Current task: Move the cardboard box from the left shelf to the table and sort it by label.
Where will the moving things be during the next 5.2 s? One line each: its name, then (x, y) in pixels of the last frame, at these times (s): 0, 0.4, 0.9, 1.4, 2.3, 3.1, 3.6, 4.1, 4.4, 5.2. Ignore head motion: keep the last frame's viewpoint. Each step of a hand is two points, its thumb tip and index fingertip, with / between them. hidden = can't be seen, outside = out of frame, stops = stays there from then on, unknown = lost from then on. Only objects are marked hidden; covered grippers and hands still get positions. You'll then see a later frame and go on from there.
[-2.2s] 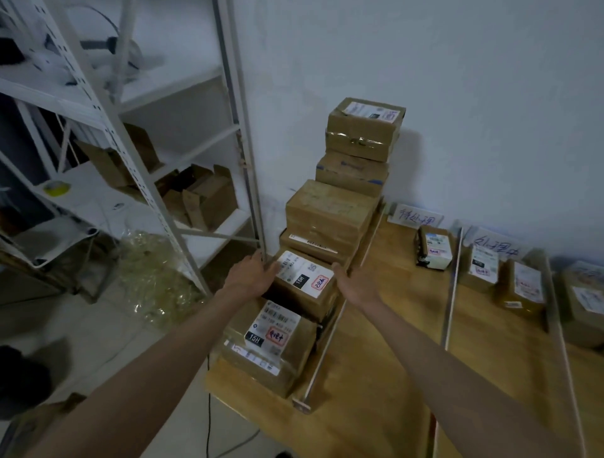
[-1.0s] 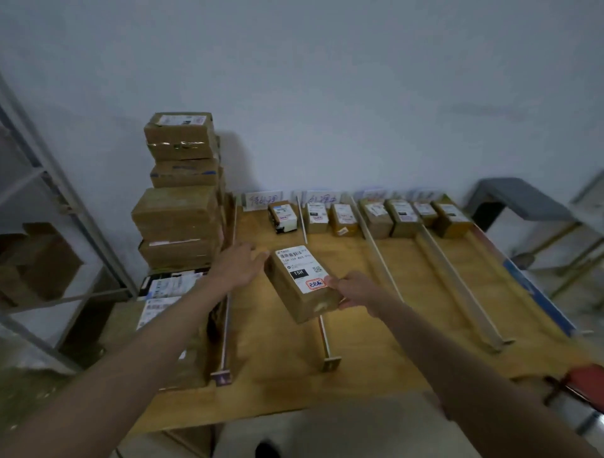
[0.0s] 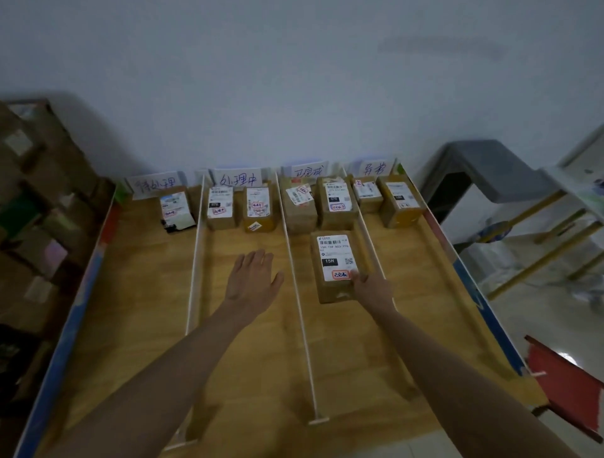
small cardboard box with 15H label: (336, 266) (316, 253) (307, 250) stops
taped cardboard box with wraparound label: outside outside outside outside outside outside (29, 359) (220, 309) (246, 273) (217, 246)
left hand: (282, 269)/(271, 251) (273, 257)/(263, 245) (265, 261)/(253, 250) (178, 259)/(164, 246) outside outside outside (122, 309)/(122, 287) (171, 276)/(166, 263) (165, 265)/(158, 256)
right hand: (354, 268)/(358, 285) (331, 255)/(336, 270) (319, 255)/(326, 266) (234, 234)/(239, 218) outside outside (18, 356)/(55, 360) (226, 312)/(241, 326) (253, 272)/(263, 287) (220, 250)/(229, 258)

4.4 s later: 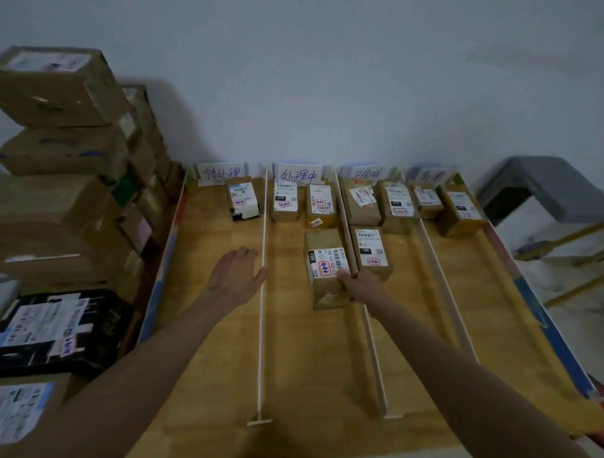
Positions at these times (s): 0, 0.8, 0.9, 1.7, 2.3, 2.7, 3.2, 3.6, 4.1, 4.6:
taped cardboard box with wraparound label: (327, 268) (284, 238) stops
larger cardboard box with blue handwriting: (52, 212) (52, 212) (52, 212) (52, 212) (52, 212) (52, 212) (45, 210) (123, 226) (209, 252) (209, 280)
left hand: (265, 264)/(256, 251) (244, 252)/(234, 243) (242, 254)/(233, 244) (191, 216)/(177, 203) (1, 213)/outside outside outside (37, 247)/(26, 189) (144, 290)/(141, 232) (154, 269)/(149, 274)
right hand: (339, 268)/(343, 283) (289, 242)/(294, 251) (288, 240)/(293, 249) (255, 192)/(265, 175) (121, 191)/(144, 183) (51, 196)/(103, 194) (43, 198)/(86, 202) (150, 207)/(163, 225) (250, 235)/(262, 253) (232, 273)/(256, 288)

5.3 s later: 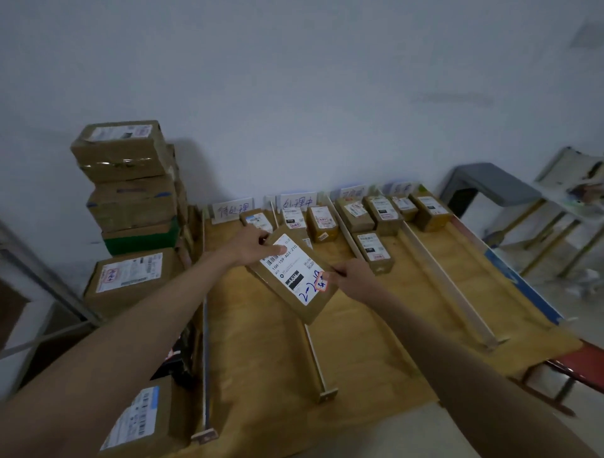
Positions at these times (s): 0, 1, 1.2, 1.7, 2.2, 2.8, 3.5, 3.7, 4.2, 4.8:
larger cardboard box with blue handwriting: (293, 273) (536, 296) (544, 285) (490, 250) (441, 239) (430, 240) (423, 238) (421, 236) (421, 230) (421, 226)
left hand: (285, 249)/(276, 250) (492, 288)/(470, 275) (503, 281)/(480, 270) (468, 248)/(451, 241) (433, 240)/(418, 237) (428, 245)/(413, 241) (434, 259)/(420, 247) (434, 259)/(420, 245) (435, 256)/(420, 245) (429, 243)/(408, 233)
right hand: (326, 274)/(332, 285) (578, 307)/(576, 327) (584, 292)/(583, 313) (519, 249)/(520, 264) (462, 239)/(464, 248) (450, 237)/(451, 246) (443, 236)/(447, 248) (440, 234)/(446, 246) (446, 226)/(448, 234) (472, 226)/(466, 215)

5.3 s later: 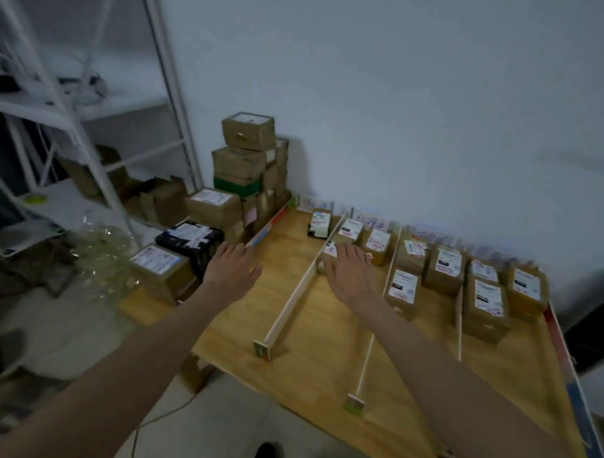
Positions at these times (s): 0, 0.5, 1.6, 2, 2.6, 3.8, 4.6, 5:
black taped parcel: (191, 241) (191, 241) (184, 224) (184, 209) (203, 227) (352, 279) (362, 265) (362, 266)
left hand: (261, 264)/(250, 249) (163, 238)/(156, 229) (171, 221)/(168, 213) (169, 203)/(168, 192) (195, 207)/(204, 192) (306, 262)/(307, 255) (319, 258)/(318, 251) (295, 240)/(292, 233)
right hand: (328, 255)/(336, 245) (226, 231)/(238, 228) (203, 231)/(202, 234) (200, 204)/(217, 211) (214, 227)/(219, 235) (357, 284)/(359, 295) (368, 269)/(368, 279) (349, 241)/(359, 237)

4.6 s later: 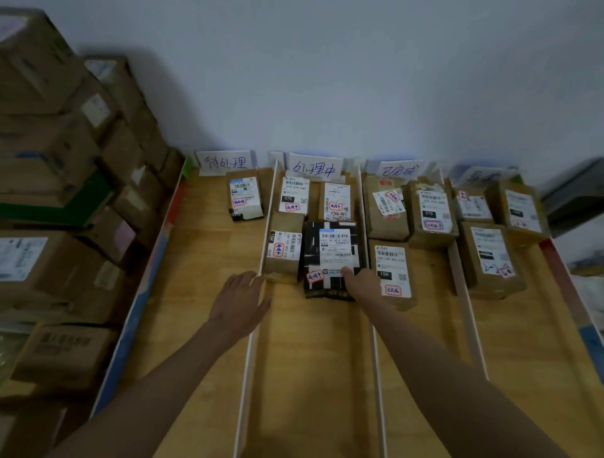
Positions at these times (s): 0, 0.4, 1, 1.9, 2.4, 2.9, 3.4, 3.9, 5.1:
cardboard box with blue-edged label and red writing: outside outside outside outside outside outside (75, 433) (276, 381) (347, 344)
left hand: (269, 291)/(264, 271) (219, 292)/(209, 272) outside outside outside outside (60, 434)/(55, 437) (269, 376)/(250, 389) (326, 331)/(309, 338)
right hand: (343, 268)/(347, 280) (312, 258)/(325, 240) (98, 376)/(108, 335) outside/(16, 416) outside outside (181, 393)/(208, 363) (356, 377)/(372, 354) (411, 351)/(416, 333)

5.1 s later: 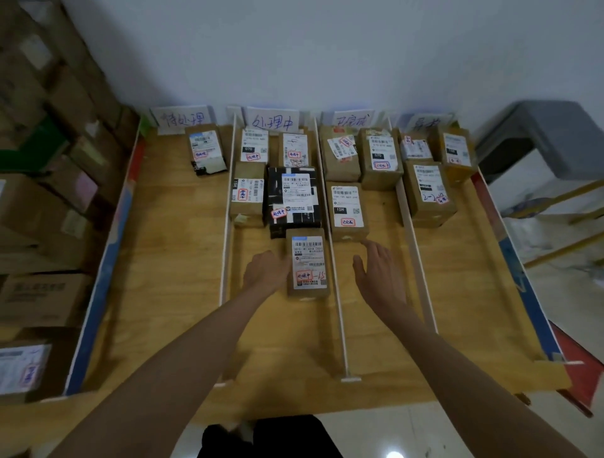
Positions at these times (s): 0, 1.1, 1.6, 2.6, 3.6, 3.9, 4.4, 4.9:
cardboard box with white barcode label: (33, 210) (33, 210) (22, 209) (9, 234) (198, 265) (245, 267) (259, 268) (258, 271)
left hand: (288, 254)/(275, 264) outside outside outside (159, 269)/(159, 278) (228, 267)/(222, 277) (255, 267)/(241, 277) (259, 279)/(241, 246)
right hand: (358, 256)/(363, 244) outside/(10, 193) outside/(32, 205) outside (253, 271)/(267, 251) (301, 253)/(310, 232) (317, 252)/(321, 233) (309, 267)/(314, 249)

